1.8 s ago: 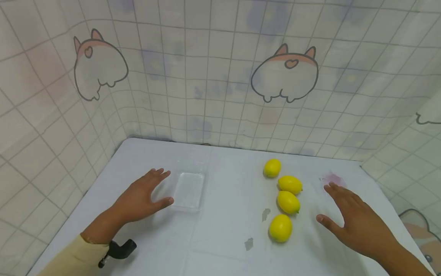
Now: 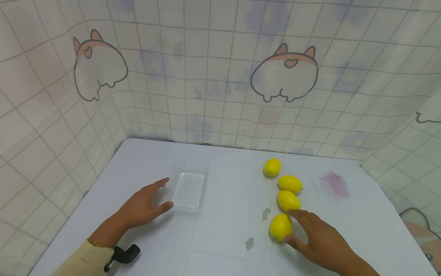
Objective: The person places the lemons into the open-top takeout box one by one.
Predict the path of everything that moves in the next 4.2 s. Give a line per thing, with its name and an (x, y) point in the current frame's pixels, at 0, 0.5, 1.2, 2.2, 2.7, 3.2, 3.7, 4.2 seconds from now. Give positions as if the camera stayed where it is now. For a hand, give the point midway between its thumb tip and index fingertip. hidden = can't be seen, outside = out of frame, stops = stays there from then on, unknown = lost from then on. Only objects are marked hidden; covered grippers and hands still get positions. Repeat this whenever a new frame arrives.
yellow lemon: (280, 228) (280, 228) (279, 228) (274, 215) (270, 209) (263, 205) (255, 201) (246, 199)
right hand: (281, 221) (277, 223) (274, 224) (269, 211) (266, 205) (259, 201) (250, 198) (242, 197)

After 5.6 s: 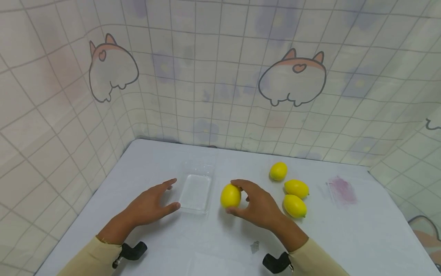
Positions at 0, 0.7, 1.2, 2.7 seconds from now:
yellow lemon: (231, 197) (223, 194) (215, 193) (199, 191)
right hand: (228, 194) (220, 190) (213, 190) (197, 188)

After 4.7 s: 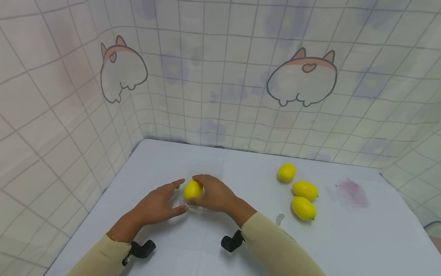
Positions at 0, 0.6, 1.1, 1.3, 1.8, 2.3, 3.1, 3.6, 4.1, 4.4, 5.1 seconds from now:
right hand: (192, 188) (190, 191) (194, 192) (194, 192) (196, 190) (207, 188) (227, 192) (244, 191) (256, 193) (264, 195) (283, 196)

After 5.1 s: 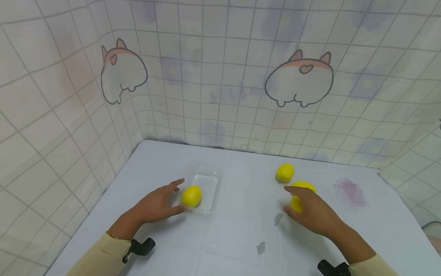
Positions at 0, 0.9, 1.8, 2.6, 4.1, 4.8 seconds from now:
yellow lemon: (298, 205) (298, 205) (300, 207) (301, 210) (294, 206) (281, 200)
right hand: (281, 195) (297, 199) (298, 205) (296, 208) (290, 204) (278, 198)

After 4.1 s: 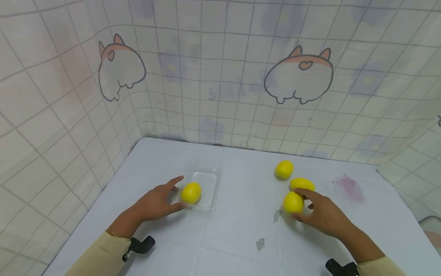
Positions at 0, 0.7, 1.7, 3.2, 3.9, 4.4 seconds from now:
yellow lemon: (294, 203) (281, 198) (260, 192) (235, 189) (226, 187) (219, 188)
right hand: (289, 200) (277, 195) (257, 189) (233, 186) (224, 185) (217, 185)

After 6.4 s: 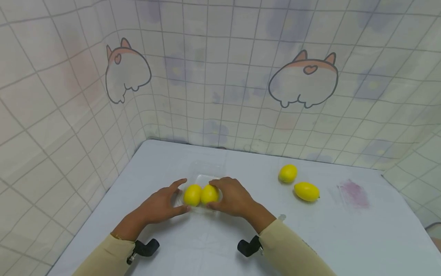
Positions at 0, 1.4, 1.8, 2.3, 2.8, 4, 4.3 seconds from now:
right hand: (208, 192) (213, 190) (222, 190) (236, 187) (251, 186) (282, 184) (291, 184)

